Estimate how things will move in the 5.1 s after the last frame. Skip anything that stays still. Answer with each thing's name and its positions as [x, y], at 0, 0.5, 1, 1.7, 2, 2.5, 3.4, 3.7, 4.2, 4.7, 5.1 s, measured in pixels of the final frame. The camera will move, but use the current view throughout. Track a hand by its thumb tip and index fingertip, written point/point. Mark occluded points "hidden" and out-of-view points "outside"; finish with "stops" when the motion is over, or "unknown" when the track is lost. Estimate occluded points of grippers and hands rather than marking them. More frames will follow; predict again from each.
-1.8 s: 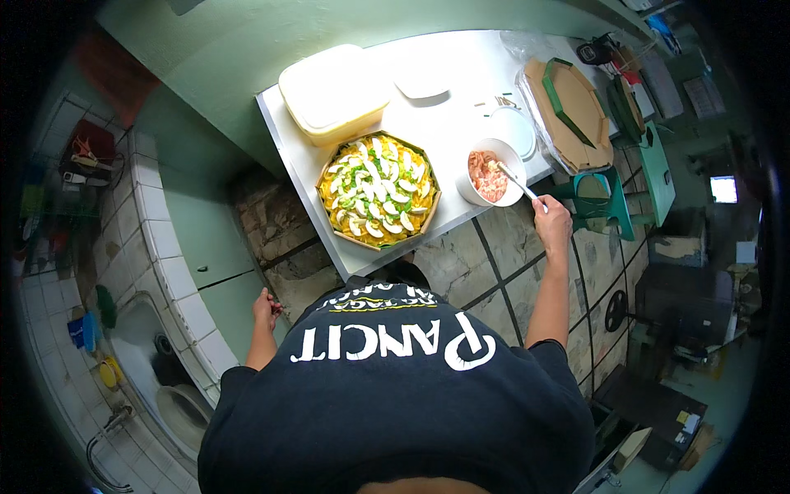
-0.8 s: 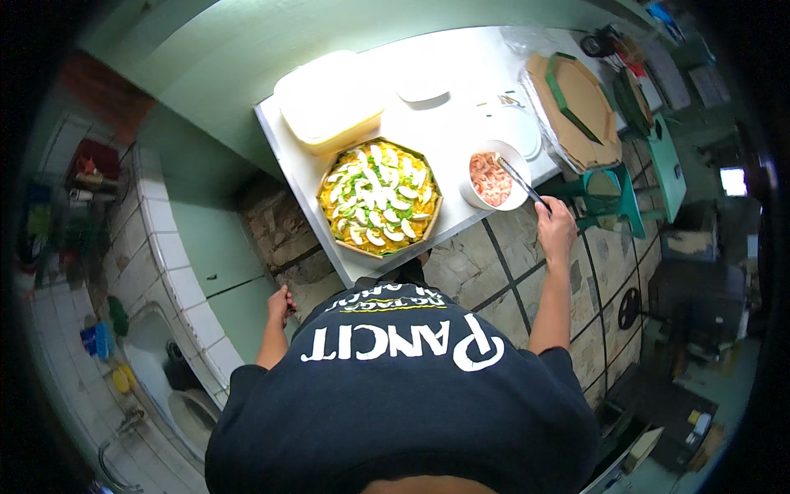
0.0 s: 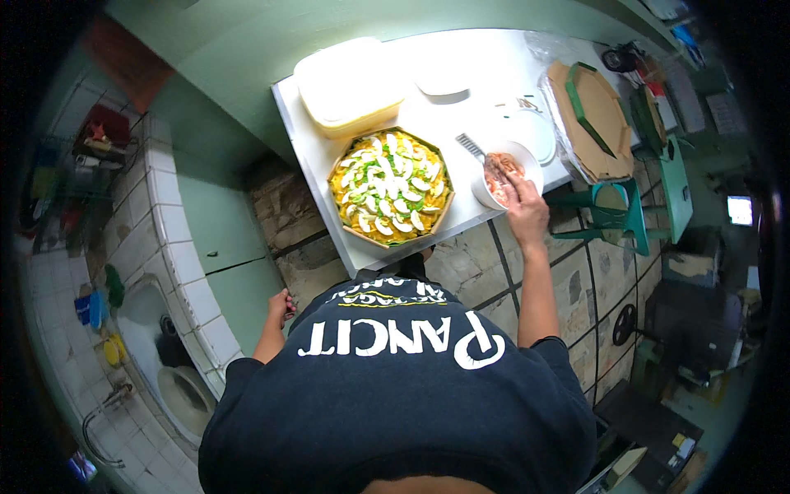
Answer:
metal tongs: [485, 161] [530, 177] [517, 174] [430, 151] [541, 179] [534, 185] [534, 191] [518, 191] [521, 181] [445, 192] [385, 197]
left hand: [286, 286]/[289, 297] [293, 256]/[294, 269] [284, 282]/[287, 293] [288, 287]/[289, 298] [288, 279]/[287, 292] [290, 272]/[289, 283] [294, 266]/[292, 278] [293, 266]/[292, 280] [292, 270]/[291, 282] [287, 276]/[288, 289] [284, 287]/[285, 300]
right hand: [510, 186]/[513, 175] [540, 193]/[546, 195] [540, 195]/[540, 189] [461, 166]/[463, 162] [553, 195]/[559, 194] [546, 206]/[550, 198] [550, 209]/[552, 205] [534, 205]/[538, 202] [539, 194]/[542, 194] [477, 211]/[475, 202] [408, 209]/[408, 197]

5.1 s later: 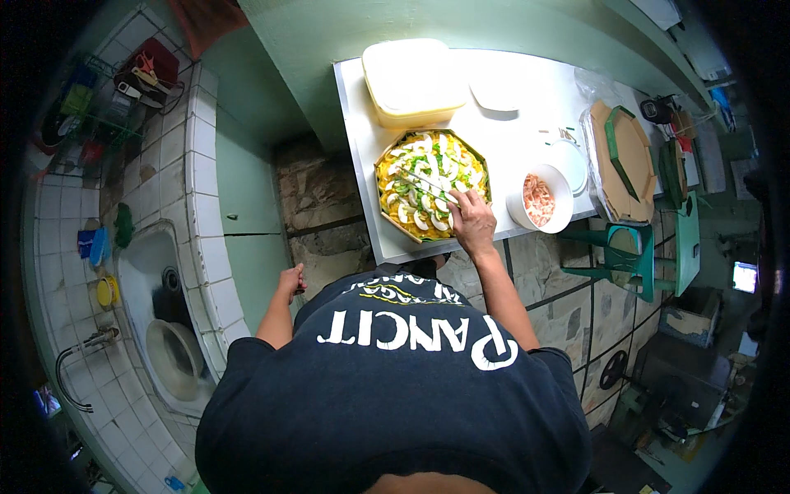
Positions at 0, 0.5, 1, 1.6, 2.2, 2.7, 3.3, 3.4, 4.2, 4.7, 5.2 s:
metal tongs: [431, 188] [562, 204] [559, 213] [446, 219] [562, 201] [559, 208] [485, 225] [484, 226] [565, 202] [561, 198] [497, 211]
peeled shrimp: hidden hidden hidden hidden hidden [542, 183] [451, 212] stops
left hand: [302, 264]/[301, 276] [314, 248]/[310, 261] [314, 250]/[310, 262] [306, 260]/[304, 273] [311, 254]/[308, 267] [311, 254]/[308, 266] [314, 248]/[310, 261] [313, 251]/[309, 264] [313, 252]/[309, 264] [312, 251]/[309, 263] [313, 245]/[309, 258]
right hand: [451, 203]/[453, 192] [578, 219]/[579, 219] [577, 224]/[577, 225] [472, 237]/[472, 223] [577, 219]/[578, 218] [576, 225]/[576, 225] [512, 238]/[511, 239] [512, 239]/[511, 238] [581, 219]/[581, 221] [576, 210]/[577, 218] [521, 223]/[521, 222]

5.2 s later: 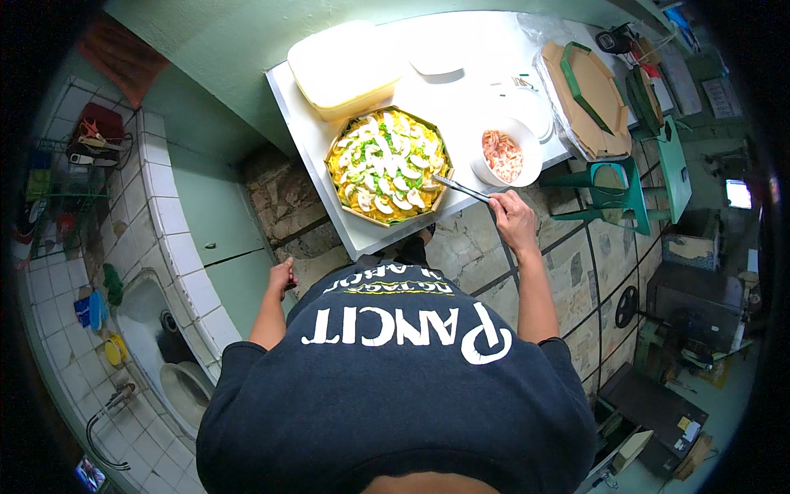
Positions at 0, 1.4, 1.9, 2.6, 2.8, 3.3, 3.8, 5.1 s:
metal tongs: [465, 190] [474, 173] [455, 153] [487, 137] [544, 156] [548, 156] [420, 157] [456, 163]
right hand: [494, 199]/[494, 197] [502, 187]/[502, 188] [479, 165]/[481, 166] [514, 157]/[513, 157] [563, 171]/[563, 174] [568, 174]/[567, 172] [448, 166]/[449, 164] [493, 178]/[491, 175]

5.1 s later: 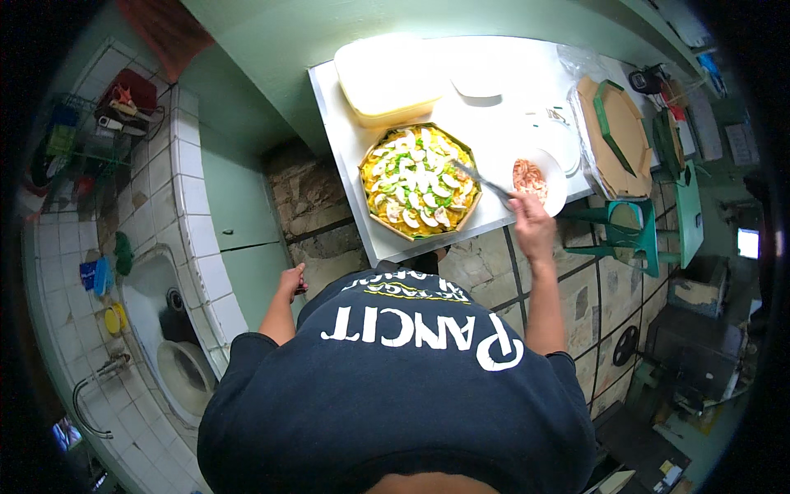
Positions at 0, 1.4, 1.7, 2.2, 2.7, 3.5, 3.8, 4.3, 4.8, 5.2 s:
metal tongs: [484, 182] [559, 185] [460, 208] [505, 186] [563, 199] [459, 194] [473, 191] [566, 198] [567, 201] [489, 202]
right hand: [517, 200]/[515, 197] [577, 201]/[578, 199] [491, 226]/[491, 217] [530, 212]/[530, 208] [577, 210]/[579, 216] [490, 204]/[488, 205] [502, 206]/[502, 208] [583, 202]/[587, 204] [585, 207]/[590, 212] [519, 215]/[518, 215]

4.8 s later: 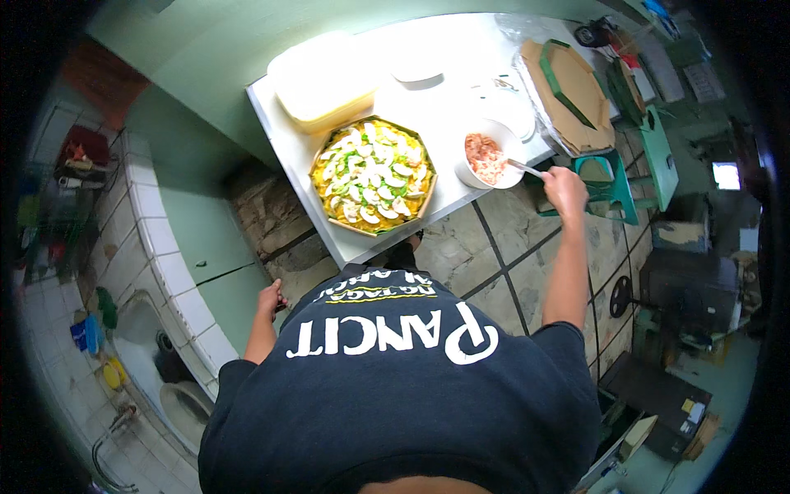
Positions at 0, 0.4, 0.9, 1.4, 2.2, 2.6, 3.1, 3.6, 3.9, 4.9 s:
metal tongs: [526, 169] [441, 188] [492, 163] [519, 166] [409, 218] [376, 222] [377, 215] [371, 210] [430, 170] [523, 163]
right hand: [546, 172]/[552, 176] [474, 195]/[474, 195] [519, 179]/[516, 177] [533, 168]/[538, 172] [438, 221]/[440, 218] [405, 225]/[412, 222] [406, 217]/[412, 214] [403, 215]/[406, 211] [464, 182]/[462, 181] [542, 174]/[542, 176]

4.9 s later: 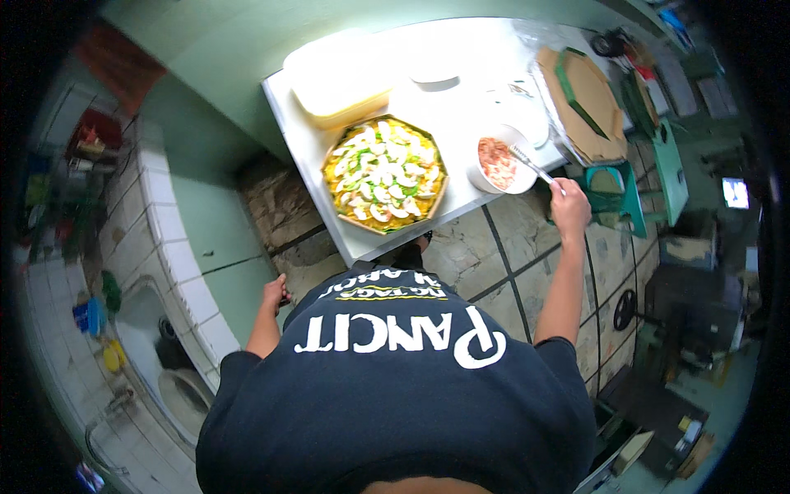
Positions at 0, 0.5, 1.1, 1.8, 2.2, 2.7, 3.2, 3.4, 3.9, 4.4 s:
metal tongs: [537, 169] [433, 169] [555, 151] [538, 129] [561, 118] [527, 167] [565, 124] [535, 125] [613, 99] [585, 132]
round translucent plastic lid: [523, 122] [523, 122] [523, 122] [523, 122] [523, 122] [523, 122] [523, 122] [523, 122] [572, 107] [534, 158]
left hand: [283, 273]/[283, 287] [283, 273]/[283, 287] [283, 275]/[282, 289] [315, 321]/[320, 335] [316, 319]/[321, 333] [316, 278]/[318, 294] [319, 294]/[319, 310] [309, 297]/[312, 313] [321, 327]/[326, 340] [329, 293]/[333, 308]
right hand: [555, 181]/[555, 183] [462, 178]/[461, 166] [549, 157]/[554, 151] [550, 153]/[550, 140] [558, 139]/[558, 135] [546, 181]/[548, 180] [561, 146]/[568, 147] [537, 149]/[540, 144] [594, 118]/[592, 120] [563, 148]/[562, 145]

